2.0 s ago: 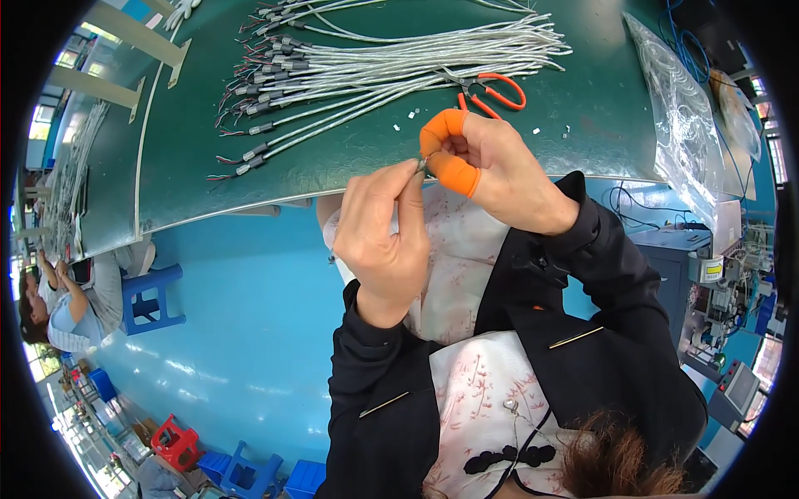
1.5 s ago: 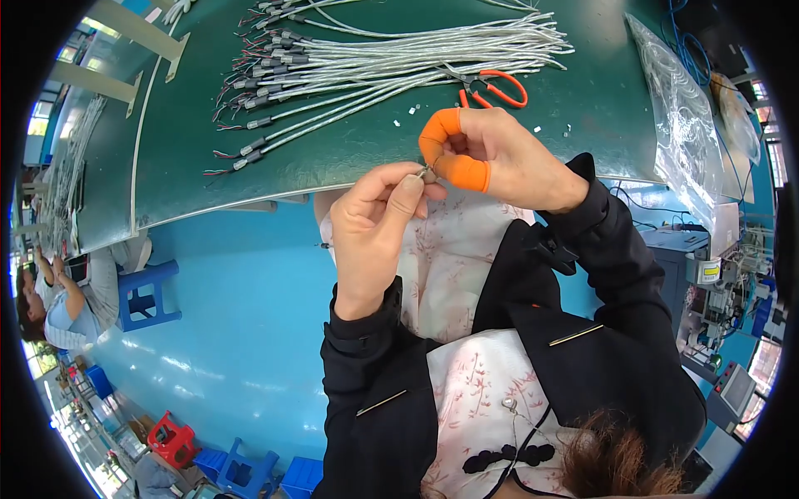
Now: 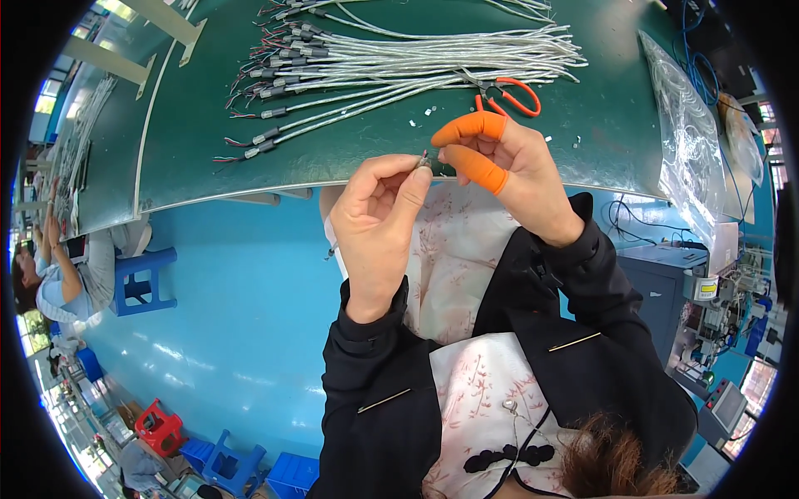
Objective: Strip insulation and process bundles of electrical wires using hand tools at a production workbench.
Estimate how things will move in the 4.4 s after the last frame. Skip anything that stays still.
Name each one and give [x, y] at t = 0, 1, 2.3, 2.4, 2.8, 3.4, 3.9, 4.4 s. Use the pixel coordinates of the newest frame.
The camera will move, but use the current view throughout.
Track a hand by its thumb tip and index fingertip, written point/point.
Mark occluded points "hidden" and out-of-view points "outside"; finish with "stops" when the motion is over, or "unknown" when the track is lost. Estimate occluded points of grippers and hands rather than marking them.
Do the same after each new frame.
silver braided cable: [424, 161] [401, 180] [400, 180] [401, 181] [399, 188] [392, 191] [386, 200] [379, 208]
left hand: [421, 178]/[416, 161] [382, 175]/[385, 162] [386, 192]/[393, 173] [386, 193]/[393, 174] [384, 196]/[391, 178] [378, 201]/[382, 182] [374, 207]/[377, 191] [366, 216]/[369, 199]
right hand: [455, 152]/[440, 140] [426, 181]/[427, 166] [418, 187]/[421, 175] [418, 188]/[422, 177] [418, 191]/[420, 182] [405, 197]/[412, 188] [396, 207]/[404, 196] [392, 213]/[398, 205]

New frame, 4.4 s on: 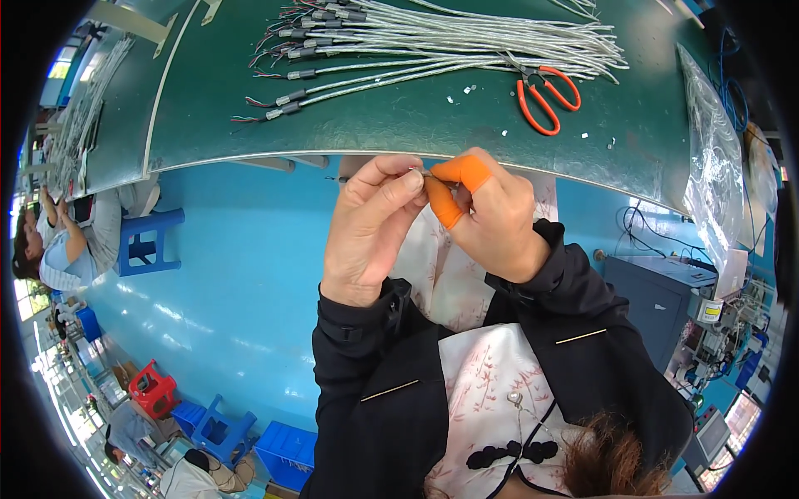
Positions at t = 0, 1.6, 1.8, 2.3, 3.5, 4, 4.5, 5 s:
silver braided cable: [423, 173] [398, 184] [400, 184] [418, 171] [467, 178] [470, 173] [463, 189] [455, 188]
left hand: [409, 180]/[413, 162] [384, 194]/[392, 182] [387, 193]/[395, 182] [399, 182]/[413, 170] [451, 179]/[457, 163] [458, 181]/[463, 160] [450, 187]/[457, 165] [445, 192]/[455, 167]
right hand: [435, 181]/[445, 173] [418, 199]/[410, 188] [417, 201]/[406, 194] [432, 188]/[420, 180] [472, 191]/[483, 181] [477, 182]/[491, 170] [468, 191]/[482, 179] [469, 199]/[477, 185]

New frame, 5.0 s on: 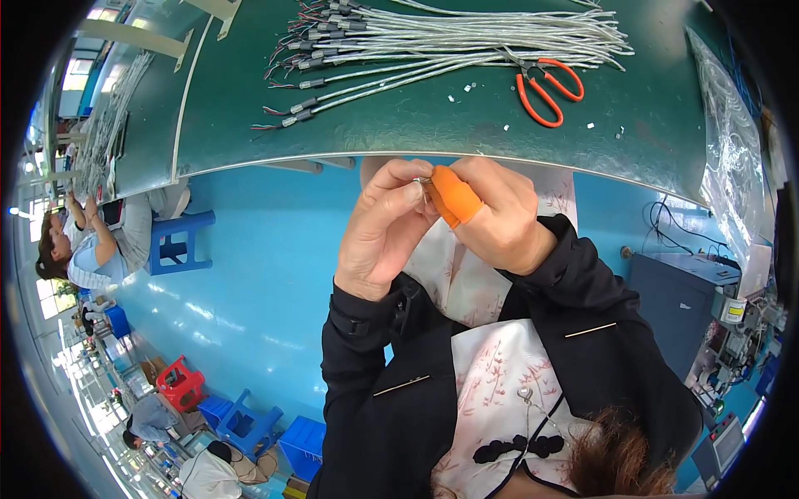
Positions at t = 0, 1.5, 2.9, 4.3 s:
silver braided cable: [424, 186] [406, 198] [404, 205] [404, 208]
left hand: [413, 190]/[422, 167] [393, 207]/[408, 189] [398, 216]/[411, 195] [381, 206]/[398, 187]
right hand: [444, 196]/[443, 182] [418, 205]/[417, 194] [414, 211]/[419, 198] [414, 199]/[402, 190]

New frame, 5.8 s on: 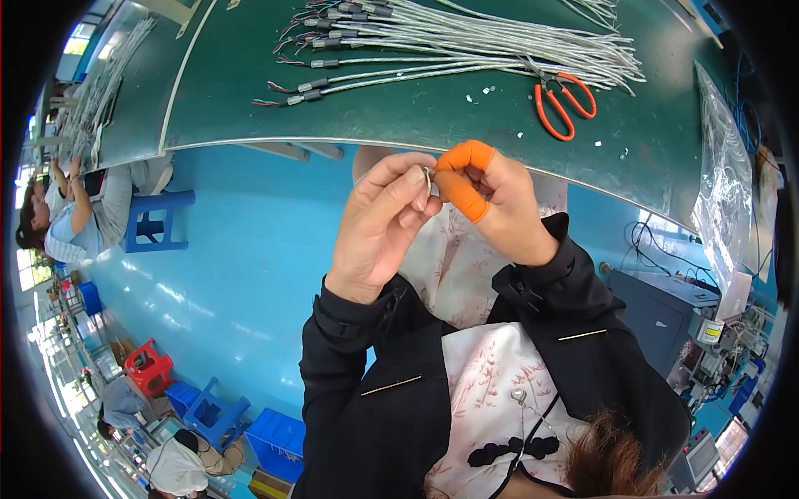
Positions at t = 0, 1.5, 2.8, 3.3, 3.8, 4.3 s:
silver braided cable: [428, 182] [443, 175] [426, 203] [424, 204] [420, 196] [433, 185]
left hand: [411, 177]/[428, 159] [440, 184]/[435, 173] [412, 209]/[413, 197] [412, 206]/[415, 197] [408, 202]/[410, 187] [425, 194]/[425, 191]
right hand: [440, 184]/[435, 172] [456, 184]/[467, 171] [449, 203]/[441, 189] [444, 204]/[437, 194] [436, 200]/[436, 190] [448, 196]/[447, 185]

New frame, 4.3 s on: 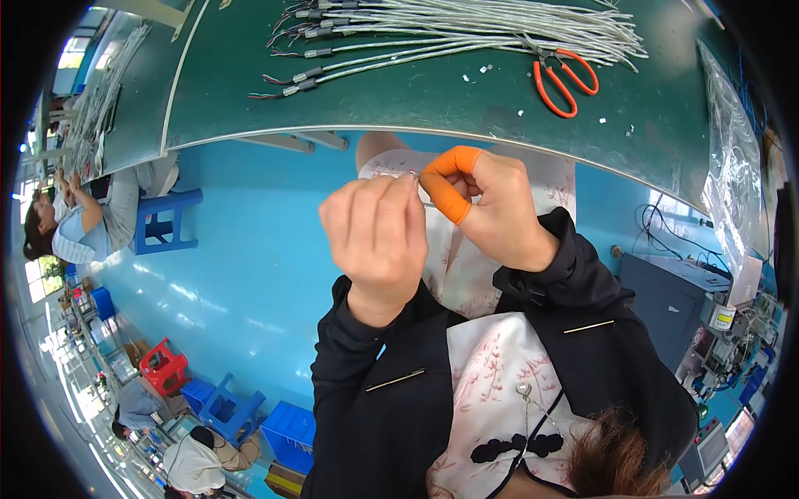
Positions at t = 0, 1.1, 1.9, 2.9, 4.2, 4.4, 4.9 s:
silver braided cable: [416, 176] [406, 194] [407, 204] [402, 201] [460, 161] [541, 85] outside
left hand: [408, 185]/[406, 182] [394, 201]/[399, 193] [395, 207]/[400, 201] [393, 205]/[395, 205] [416, 155]/[416, 143] [484, 158]/[478, 136] outside
right hand: [433, 187]/[432, 175] [426, 191]/[421, 182] [427, 208]/[418, 196] [426, 215]/[412, 192] [467, 125]/[454, 115] [555, 41]/[529, 34] unknown

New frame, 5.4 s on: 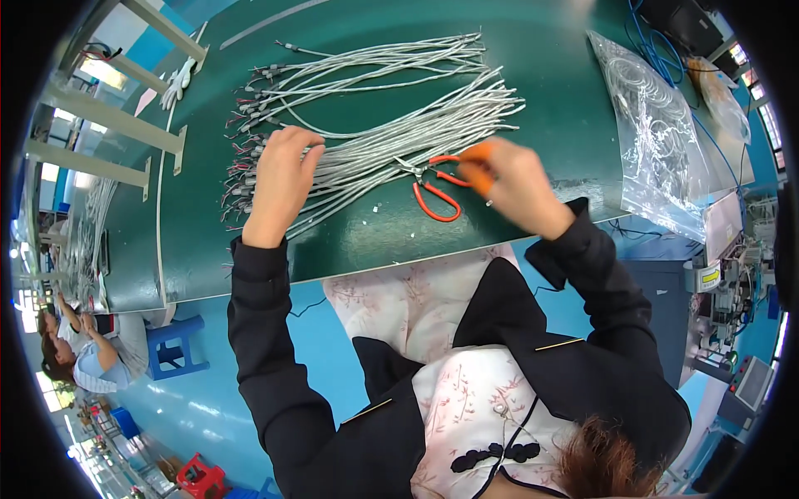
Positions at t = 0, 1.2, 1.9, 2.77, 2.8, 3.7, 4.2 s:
silver braided cable: hidden [284, 465] [253, 357] hidden hidden [326, 482] [307, 420]
left hand: [318, 151]/[319, 142] [288, 469]/[276, 464] [252, 374]/[248, 361] [358, 367]/[353, 355] [372, 374]/[369, 365] [303, 490]/[294, 486] [309, 426]/[304, 409]
right hand: [467, 172]/[466, 154] [288, 474]/[271, 444] [304, 360]/[292, 351] [369, 361]/[367, 360] [381, 367]/[380, 367] [333, 473]/[336, 469] [322, 419]/[317, 418]

